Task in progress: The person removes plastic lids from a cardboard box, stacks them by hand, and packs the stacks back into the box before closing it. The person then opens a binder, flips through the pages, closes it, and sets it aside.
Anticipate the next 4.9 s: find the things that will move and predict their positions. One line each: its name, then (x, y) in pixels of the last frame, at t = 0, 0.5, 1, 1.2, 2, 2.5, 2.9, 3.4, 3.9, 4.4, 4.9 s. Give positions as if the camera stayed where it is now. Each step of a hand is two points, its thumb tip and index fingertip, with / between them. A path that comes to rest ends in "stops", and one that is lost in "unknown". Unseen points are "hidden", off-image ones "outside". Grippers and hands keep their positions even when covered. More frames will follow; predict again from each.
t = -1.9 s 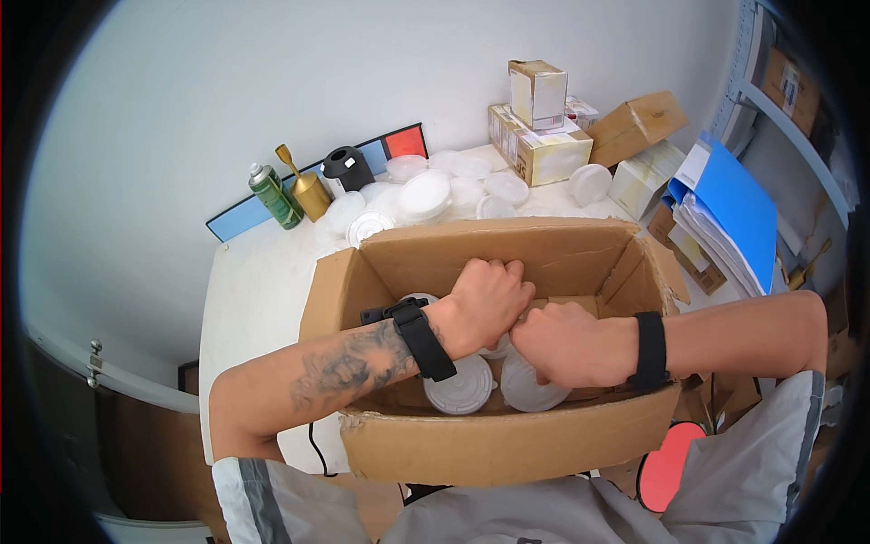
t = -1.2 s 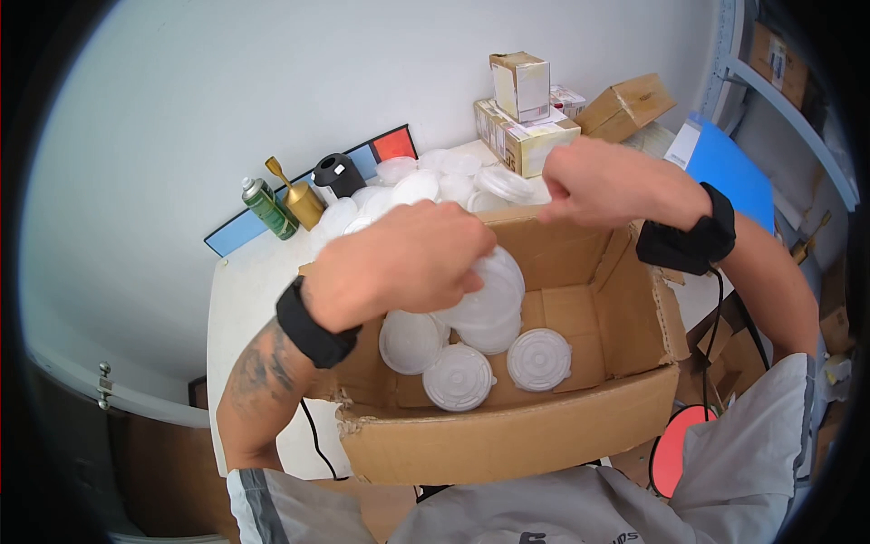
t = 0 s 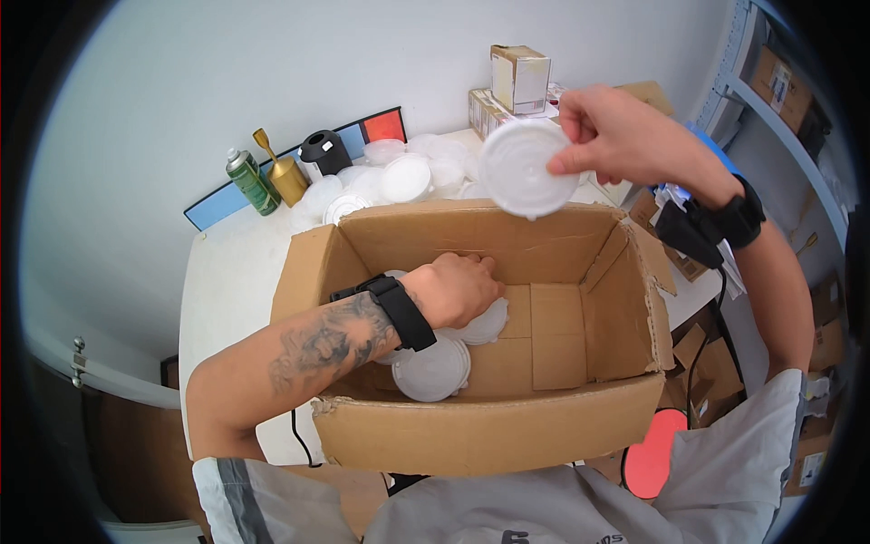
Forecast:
translucent plastic lid: hidden (480, 312) (472, 313) (474, 297) (503, 176) hidden hidden hidden hidden hidden hidden
translucent plastic lid: (431, 366) (431, 366) (431, 366) (431, 366) (449, 369) (481, 263) hidden hidden hidden hidden hidden
translucent plastic lid: hidden (525, 349) (525, 349) (525, 349) (525, 349) (525, 349) (504, 348) (505, 316) (519, 157) (500, 169) (500, 169)
translucent plastic lid: hidden hidden hidden hidden hidden (447, 368) (447, 368) (430, 375) (485, 265) hidden hidden
translucent plastic lid: hidden hidden hidden hidden hidden hidden hidden hidden (534, 348) (534, 348) (511, 372)
left hand: (457, 320)/(485, 290) (439, 324)/(441, 301) (415, 299)/(415, 297) (395, 285)/(399, 287) (444, 380)/(449, 343) (471, 251)/(467, 204) (413, 349)/(413, 317) (428, 370)/(427, 343) (459, 260)/(458, 237) (439, 374)/(457, 337) (449, 339)/(456, 302)
right hand: (553, 163)/(583, 146) (532, 347)/(541, 309) (486, 316)/(497, 291) (485, 304)/(510, 283) (532, 361)/(538, 327) (504, 335)/(506, 321) (491, 338)/(486, 295) (503, 308)/(509, 290) (524, 147)/(554, 145) (543, 348)/(546, 322) (525, 363)/(532, 340)

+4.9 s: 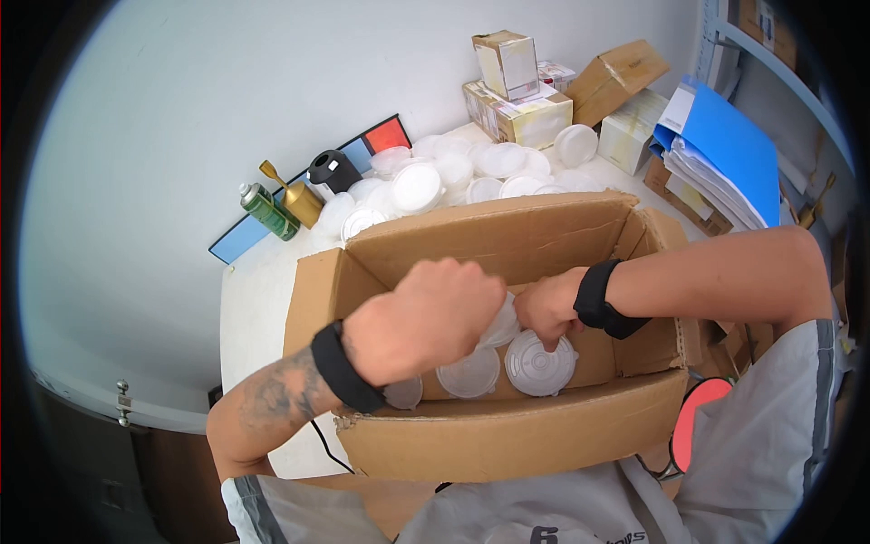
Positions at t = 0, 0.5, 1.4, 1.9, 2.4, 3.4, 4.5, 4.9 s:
translucent plastic lid: (540, 362) (562, 351) (497, 157) (497, 157) (497, 157) (497, 157) hidden hidden
translucent plastic lid: hidden hidden (491, 345) (501, 314) (478, 187) (478, 187) hidden hidden
translucent plastic lid: (468, 367) (468, 367) (468, 367) (468, 367) (468, 367) (428, 337) (512, 158) hidden
translucent plastic lid: (401, 385) (401, 385) (401, 385) (401, 385) (401, 385) (411, 374) (493, 357) (511, 361)
left hand: (465, 338)/(467, 301) (494, 343)/(498, 303) (377, 140)/(365, 139) (436, 319)/(443, 290) (427, 329)/(418, 302) (392, 364)/(385, 364) (431, 259)/(427, 207) (486, 392)/(519, 353)
right hand: (552, 351)/(557, 328) (582, 317)/(575, 303) (503, 364)/(498, 320) (523, 321)/(542, 275) (498, 372)/(507, 336) (426, 343)/(443, 325) (520, 142)/(529, 137) (660, 183)/(668, 174)

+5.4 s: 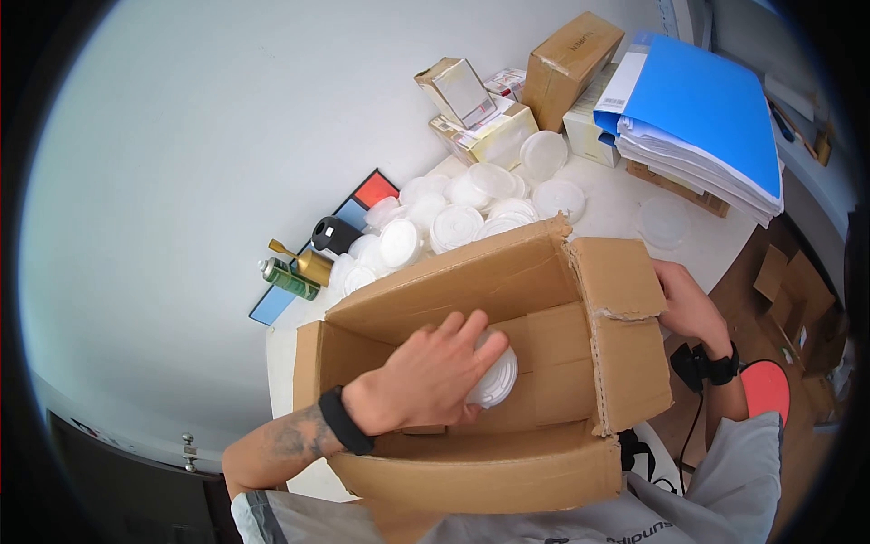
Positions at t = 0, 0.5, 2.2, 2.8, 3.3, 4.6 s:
open cardboard box: (476, 370) (478, 372) (271, 417) stops
translucent plastic lid: (662, 222) (662, 222) hidden (492, 367) (449, 365) (449, 365)
stack of plastic lids: hidden hidden hidden hidden (389, 245) (330, 289)
left hand: (469, 400)/(486, 341) (375, 317)/(370, 284) unknown
right hand: (634, 295)/(628, 276) (623, 374)/(614, 320) unknown

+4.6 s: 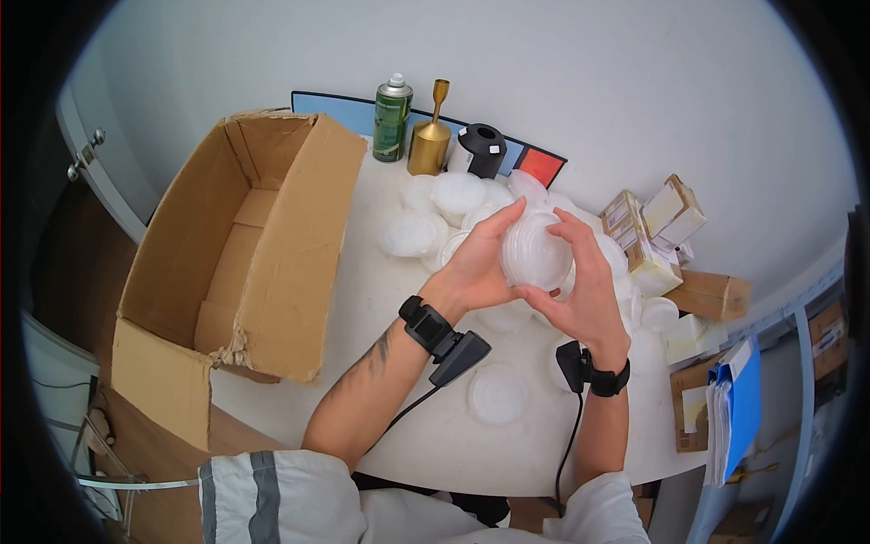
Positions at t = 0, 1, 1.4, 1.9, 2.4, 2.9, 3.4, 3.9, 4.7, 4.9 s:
open cardboard box: (238, 258) (238, 258) (238, 258) (238, 258) (238, 258) (229, 255) (279, 353) (309, 373) stops
translucent plastic lid: (498, 394) (577, 288) hidden hidden hidden hidden hidden hidden hidden hidden
stack of plastic lids: (536, 253) (501, 245) (535, 247) (580, 251) (424, 273) (116, 259) (98, 360) (175, 471) (188, 466) (181, 472)
left hand: (519, 201)/(559, 214) (506, 189)/(542, 212) (525, 186)/(550, 211) (560, 211)/(531, 180) (371, 228)/(353, 172) (92, 236)/(125, 232) (66, 290)/(122, 289) (171, 365)/(229, 332) (178, 365)/(244, 347) (143, 334)/(241, 354)
right hand: (526, 288)/(557, 226) (576, 292)/(578, 280) (554, 238)/(554, 215) (579, 246)/(573, 223) (559, 286)/(543, 252) (296, 332)/(294, 273) (313, 463)/(296, 386) (241, 462)/(203, 305) (246, 454)/(232, 323) (234, 443)/(234, 322)

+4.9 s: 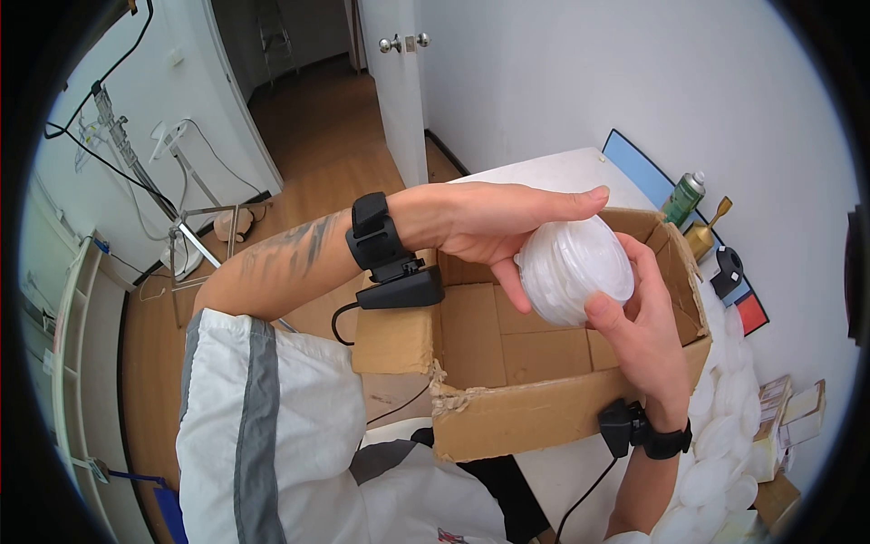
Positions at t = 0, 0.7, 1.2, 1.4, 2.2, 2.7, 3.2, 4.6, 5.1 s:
stack of plastic lids: (575, 269) (517, 290) (483, 308) (472, 313) (463, 276) (494, 297) stops
stack of plastic lids: hidden hidden hidden hidden (708, 331) (704, 332) (753, 337) (798, 416) (770, 389)
left hand: (611, 191)/(600, 260) (533, 280)/(553, 256) (508, 307)/(522, 297) (483, 329)/(503, 309) (475, 301)/(487, 285) (511, 317)/(536, 284) (584, 515)/(613, 489) (765, 382)/(764, 375) (774, 350)/(779, 372)
right hand: (579, 296)/(603, 241) (611, 322)/(649, 253) (750, 403)/(765, 348) (776, 396)/(784, 372) (706, 361)/(729, 324) (687, 356)/(715, 333) (738, 360)/(759, 350) (774, 436)/(806, 412) (755, 407)/(785, 388)

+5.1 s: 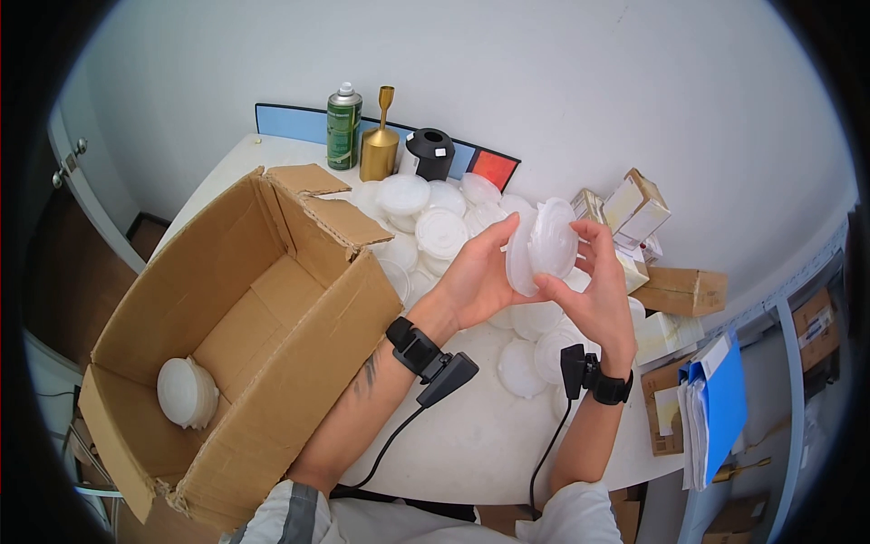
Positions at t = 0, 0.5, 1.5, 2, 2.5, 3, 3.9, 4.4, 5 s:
stack of plastic lids: (546, 245) (536, 252) (515, 258) (517, 262) (512, 272) (493, 249) (504, 276) (515, 290) (503, 278)
small bunch of plastic lids: hidden hidden hidden hidden hidden (571, 259) (556, 279) (542, 289) (575, 277)
left hand: (511, 208)/(548, 217) (506, 216)/(528, 220) (488, 208)/(539, 217) (493, 205)/(546, 230) (491, 206)/(545, 242) (474, 201)/(520, 217) (495, 225)/(530, 245) (524, 238)/(548, 250) (503, 228)/(536, 249)
right hand: (539, 277)/(572, 226) (533, 288)/(568, 234) (517, 309)/(546, 236) (511, 299)/(540, 232) (503, 311)/(529, 241) (569, 270)/(589, 234) (538, 311)/(568, 240) (505, 330)/(547, 242) (601, 263)/(587, 247)

